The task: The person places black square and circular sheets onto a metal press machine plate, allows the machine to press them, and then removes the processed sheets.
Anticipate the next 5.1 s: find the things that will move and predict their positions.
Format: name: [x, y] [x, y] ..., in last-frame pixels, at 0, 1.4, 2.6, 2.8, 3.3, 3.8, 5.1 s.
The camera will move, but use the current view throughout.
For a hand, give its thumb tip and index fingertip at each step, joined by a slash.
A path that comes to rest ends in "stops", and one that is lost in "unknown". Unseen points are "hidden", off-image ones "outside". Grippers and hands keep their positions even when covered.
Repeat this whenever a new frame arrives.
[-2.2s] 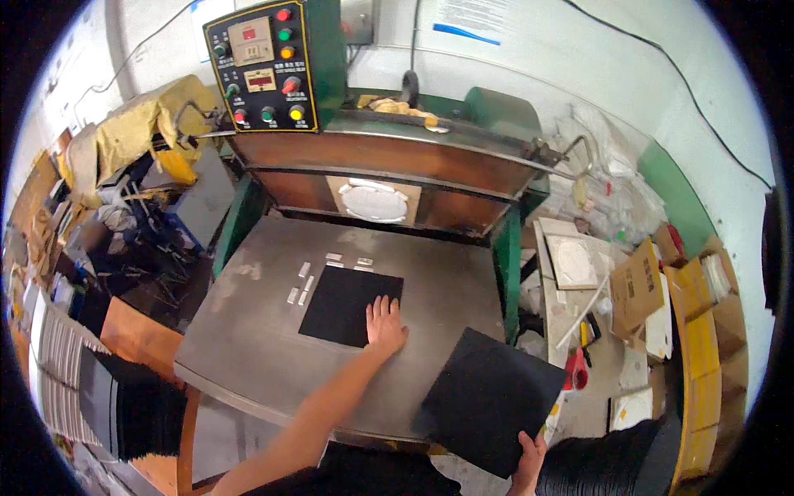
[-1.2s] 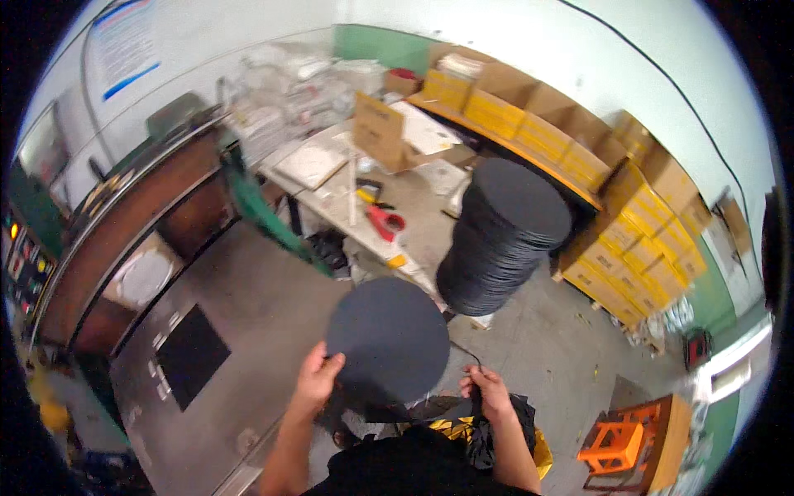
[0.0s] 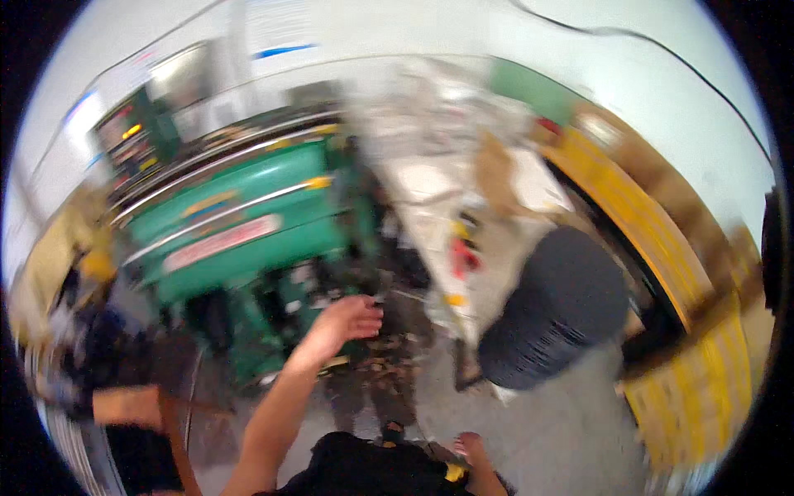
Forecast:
black sheet cut into a disc: [244, 271] [244, 271] [372, 250] [388, 274] [357, 313] [357, 287] [596, 274]
black sheet cut into a disc: hidden [108, 457] [257, 285] [258, 279] [255, 279] [255, 279] hidden
left hand: [368, 305]/[376, 303] outside/[132, 495] [256, 305]/[262, 308] [273, 290]/[262, 287] [296, 278]/[296, 274] [314, 294]/[325, 285] [345, 366]/[348, 363]
right hand: [472, 436]/[465, 436] [276, 276]/[279, 278] [411, 269]/[415, 262] [424, 300]/[429, 292] [389, 346]/[394, 341] [455, 423]/[450, 423] [467, 430]/[466, 429]

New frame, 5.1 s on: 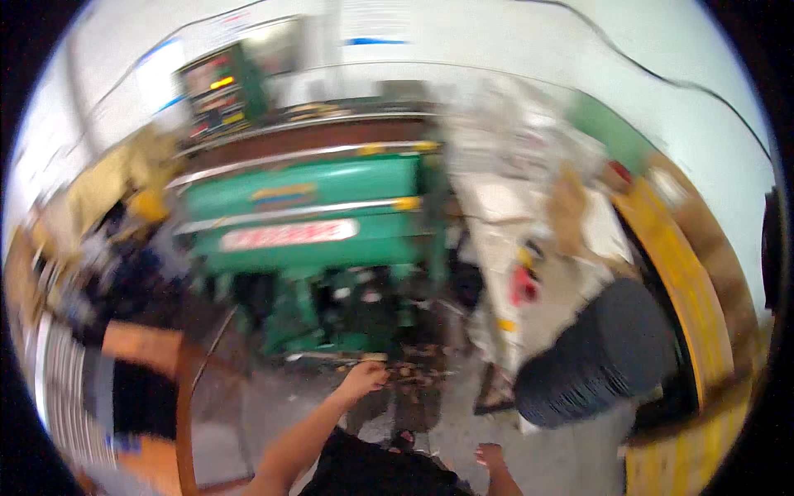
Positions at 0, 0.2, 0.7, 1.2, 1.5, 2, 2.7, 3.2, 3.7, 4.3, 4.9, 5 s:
black sheet cut into a disc: hidden hidden hidden hidden hidden [306, 265] [398, 238] [419, 295] [404, 338] [526, 284] [638, 344] [635, 340]
black sheet cut into a disc: [99, 379] [99, 379] [106, 383] [117, 412] [100, 375] [269, 365] [306, 266] stops
left hand: [385, 371]/[387, 368] [232, 397]/[236, 398] [120, 437]/[123, 439] [126, 460]/[130, 457] [110, 419]/[108, 415] [237, 395]/[240, 385] [302, 292]/[305, 294] [348, 271]/[336, 253] [357, 313]/[371, 310] [468, 280]/[483, 266] [625, 326]/[623, 326] [624, 320]/[618, 320]
right hand: [470, 455]/[469, 454] [457, 428]/[458, 433] [371, 401]/[376, 404] [364, 403]/[370, 406] [289, 316]/[287, 311] [339, 261]/[342, 265] [427, 258]/[427, 254] [448, 324]/[456, 314] [435, 380]/[439, 372] outside outside outside

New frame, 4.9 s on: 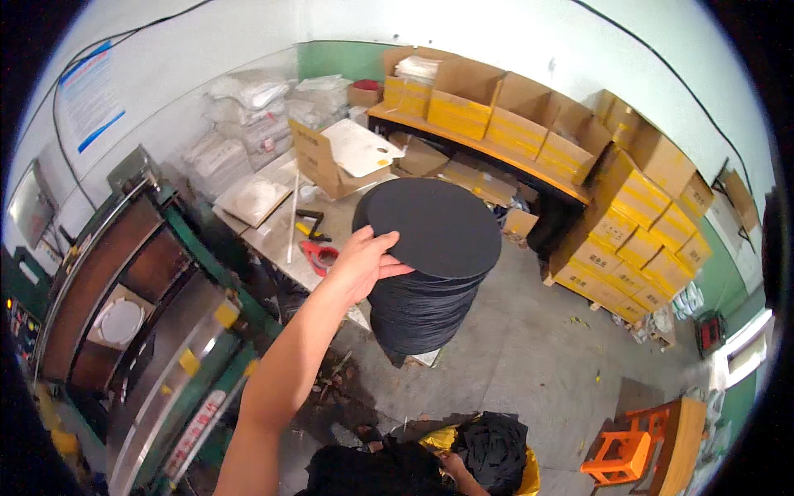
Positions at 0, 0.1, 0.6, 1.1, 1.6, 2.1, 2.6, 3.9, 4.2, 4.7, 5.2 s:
black sheet cut into a disc: [155, 395] [155, 395] [155, 395] [155, 395] [155, 395] [155, 395] [154, 397] [241, 331] [225, 369] [253, 407] [297, 303]
black sheet cut into a disc: hidden hidden hidden hidden hidden outside [204, 493] [153, 391] stops
left hand: [394, 233]/[398, 229] [386, 230]/[389, 230] [223, 495]/[222, 491] unknown
right hand: [434, 463]/[436, 458] [434, 456]/[436, 453] [406, 423]/[411, 425] [312, 442]/[316, 440] [319, 445]/[323, 442] [152, 417]/[148, 416] [173, 373]/[181, 373] [279, 332]/[282, 321] [274, 372]/[273, 354] [296, 421]/[294, 410] [487, 423]/[486, 421]

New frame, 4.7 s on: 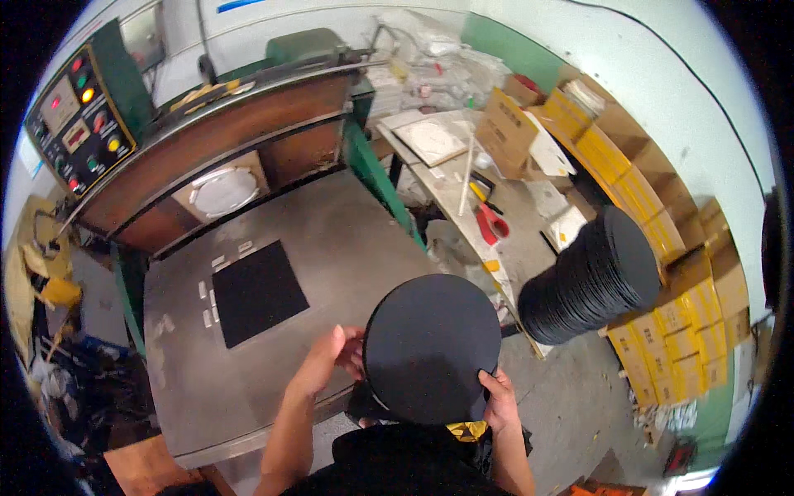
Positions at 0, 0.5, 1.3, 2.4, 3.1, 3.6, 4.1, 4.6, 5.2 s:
black sheet cut into a disc: [432, 348] [578, 273] [633, 255] stops
black sheet cut into a disc: [258, 293] [258, 293] [258, 293] [258, 293] [258, 293] [251, 292] [252, 301] [253, 294] [405, 226]
black sheet cut into a disc: hidden hidden hidden outside outside [307, 414] [304, 409] [299, 406] [286, 346]
left hand: [353, 332]/[368, 340] [528, 281]/[528, 261] [587, 253]/[580, 250] outside outside [317, 464]/[308, 453] [319, 459]/[312, 448] [316, 454]/[311, 445] [274, 408]/[270, 396]
right hand: [482, 373]/[476, 362] [571, 420]/[568, 419] [490, 422]/[488, 422] [396, 403]/[397, 401] [310, 280]/[311, 280] [281, 272]/[284, 273] [272, 278]/[280, 275] [279, 270]/[284, 269] [448, 238]/[439, 231]

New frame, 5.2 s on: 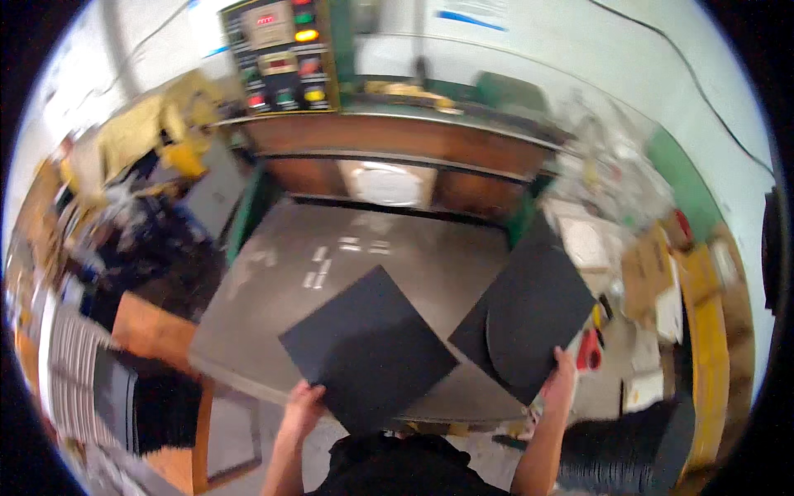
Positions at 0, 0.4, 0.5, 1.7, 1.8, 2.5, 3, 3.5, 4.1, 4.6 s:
black sheet cut into a disc: [527, 316] [551, 441] [540, 467] outside outside [672, 487] [674, 439] stops
black sheet cut into a disc: [367, 350] [435, 364] [477, 395] outside [582, 492] outside [452, 445] [404, 393] [355, 299] [360, 293]
left hand: [317, 385]/[321, 374] [366, 337]/[370, 300] [404, 352]/[412, 312] [517, 491]/[516, 488] [512, 483]/[511, 483] [475, 454]/[487, 445] [347, 405]/[360, 377] [337, 384]/[324, 352] [390, 325]/[373, 323] [363, 305]/[341, 300]
right hand: [554, 347]/[550, 337] [552, 477]/[559, 464] outside/[554, 495] outside outside outside [672, 482]/[664, 485] outside [476, 487]/[469, 485] [456, 489]/[451, 489]

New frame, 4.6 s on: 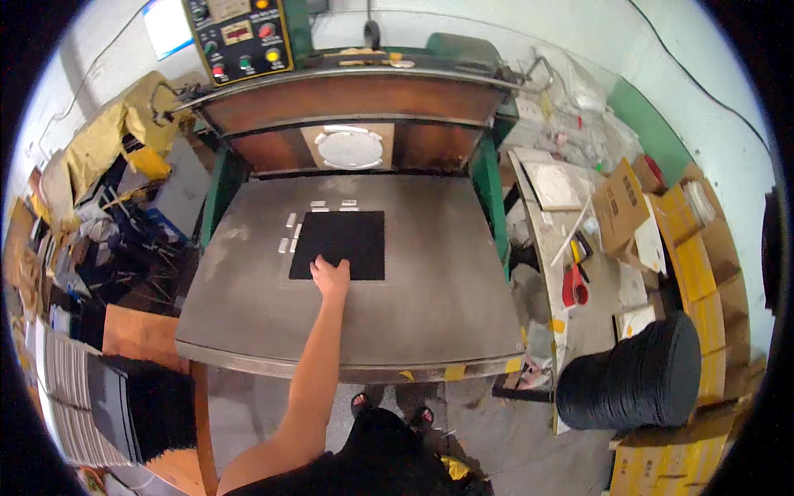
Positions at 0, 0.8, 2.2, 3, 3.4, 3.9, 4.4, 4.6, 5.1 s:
black sheet cut into a disc: [339, 244] [348, 238] hidden hidden hidden [318, 216] [351, 240] [332, 248] [436, 204]
black square sheet: [109, 404] hidden [117, 395] [171, 402] [140, 452] [148, 421] [280, 391] [292, 405] [342, 270]
left hand: [343, 262]/[321, 260] [382, 232]/[373, 219] [132, 444]/[130, 447] [170, 436]/[163, 431] [177, 420]/[174, 402] [198, 403]/[197, 391] [247, 423]/[247, 411] [266, 439]/[268, 429] [339, 303]/[341, 301]
right hand: [464, 447]/[459, 448] outside [431, 417]/[432, 411] [418, 393]/[419, 393] [435, 425]/[436, 419] [431, 420]/[433, 418] [401, 247]/[406, 248] [374, 242]/[375, 246] [474, 230]/[467, 223]

